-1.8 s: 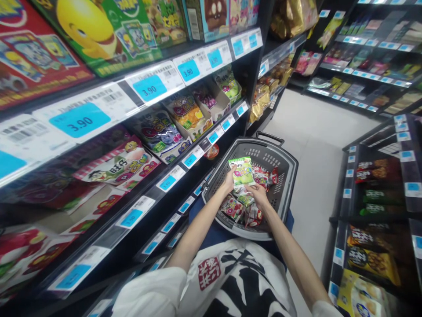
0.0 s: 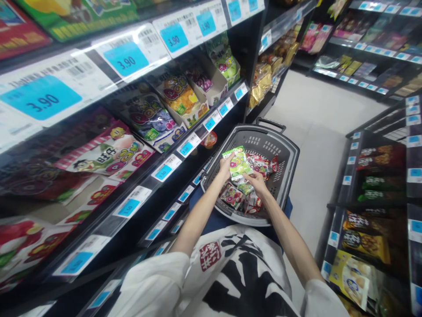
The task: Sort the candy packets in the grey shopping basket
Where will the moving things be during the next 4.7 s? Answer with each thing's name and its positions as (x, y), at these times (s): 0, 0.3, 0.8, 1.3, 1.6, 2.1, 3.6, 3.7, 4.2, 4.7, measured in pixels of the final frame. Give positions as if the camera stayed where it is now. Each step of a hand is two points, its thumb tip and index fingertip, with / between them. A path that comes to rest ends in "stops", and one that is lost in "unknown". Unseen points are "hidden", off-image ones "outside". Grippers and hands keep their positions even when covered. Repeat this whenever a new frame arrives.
green QQ gummy packet: (238, 164) (239, 164) (237, 165) (236, 167) (242, 163) (250, 152) (231, 66) (232, 67) (233, 74) (230, 67)
left hand: (236, 152)/(235, 155) (237, 152)/(238, 155) (234, 151)/(237, 154) (231, 149)/(236, 150) (235, 152)/(235, 150) (252, 149)/(249, 148) (229, 59)/(227, 48) (231, 61)/(231, 46) (232, 79)/(241, 76) unknown
right hand: (243, 174)/(244, 174) (243, 175)/(244, 175) (241, 178)/(244, 180) (241, 181)/(241, 181) (253, 167)/(253, 174) (259, 164)/(260, 164) (280, 165)/(280, 162) stops

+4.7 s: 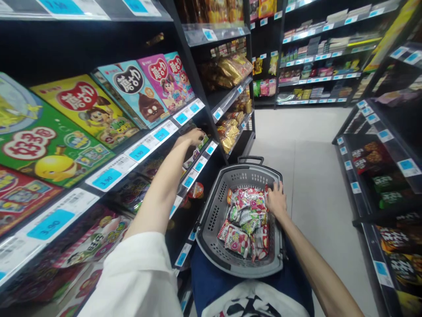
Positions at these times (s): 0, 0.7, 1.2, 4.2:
right hand: (267, 196)/(269, 191) (267, 197)/(268, 191) (268, 196)/(268, 192) (258, 197)/(261, 193)

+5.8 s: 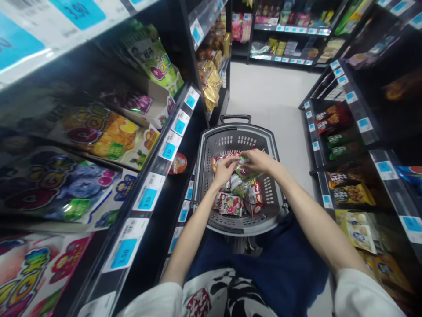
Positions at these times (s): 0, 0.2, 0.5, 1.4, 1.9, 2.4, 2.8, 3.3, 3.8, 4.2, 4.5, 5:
green QQ gummy packet: (243, 167) (243, 164) (247, 159) (247, 159) (249, 163) (249, 162) (242, 149) (237, 150) (246, 147) (247, 148) stops
left hand: (238, 162)/(239, 158) (243, 165)/(237, 153) (249, 175)/(244, 161) (250, 177)/(245, 166) (252, 180)/(248, 168) (253, 182)/(249, 169) (245, 167)/(239, 158) (236, 164)/(235, 154) (240, 167)/(243, 167) stops
right hand: (243, 167)/(241, 159) (241, 161)/(243, 158) (245, 148)/(248, 150) (247, 142)/(252, 148) (243, 141)/(250, 152) (244, 140)/(248, 152) (249, 134)/(252, 134) (235, 139)/(239, 133) (259, 127)/(236, 132) (261, 126)/(240, 132) (267, 124)/(243, 130) (267, 124)/(245, 131)

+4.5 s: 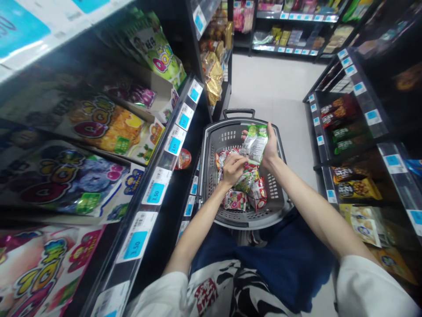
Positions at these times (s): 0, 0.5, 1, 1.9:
green QQ gummy packet: (255, 144) (255, 144) (243, 137) (241, 137)
left hand: (244, 161)/(249, 162) (245, 162)/(250, 162) (239, 153)/(235, 152) (244, 146)/(240, 133)
right hand: (274, 117)/(249, 124) (274, 117)/(250, 125) (253, 126)/(252, 121) (246, 138)/(242, 129)

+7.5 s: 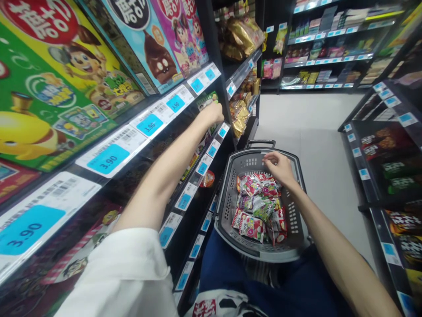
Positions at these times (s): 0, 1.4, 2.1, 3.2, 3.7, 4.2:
green QQ gummy packet: (209, 102) (208, 112) stops
green QQ gummy packet: hidden hidden hidden (266, 191) (268, 186) (267, 175)
left hand: (223, 117)/(219, 111) (259, 189)/(258, 187) (261, 216)/(270, 214) (264, 199)/(265, 200) (266, 185)/(268, 185) (270, 190)/(268, 179)
right hand: (267, 161)/(264, 159) (265, 191)/(263, 187) (265, 194)/(265, 191) (267, 193)/(266, 191) (272, 189)/(269, 184) (273, 165)/(273, 167)

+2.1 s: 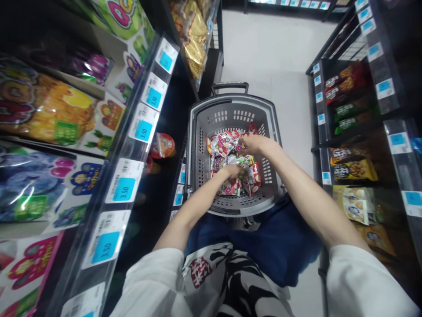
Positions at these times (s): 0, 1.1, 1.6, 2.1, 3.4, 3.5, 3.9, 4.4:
green QQ gummy packet: hidden (242, 148) (243, 142) (242, 130) (243, 123) (244, 123) stops
left hand: (237, 174)/(246, 170) (240, 157)/(240, 159) (242, 142)/(244, 141) (247, 147)/(243, 135) (243, 141)/(241, 131) (243, 141)/(241, 131) (247, 145)/(243, 133) (247, 144)/(244, 134)
right hand: (241, 152)/(240, 149) (243, 150)/(241, 148) (248, 146)/(244, 140) (250, 115)/(249, 119) (247, 103)/(248, 102) (248, 101)/(249, 101) (250, 100)/(253, 100) (250, 102)/(254, 100)

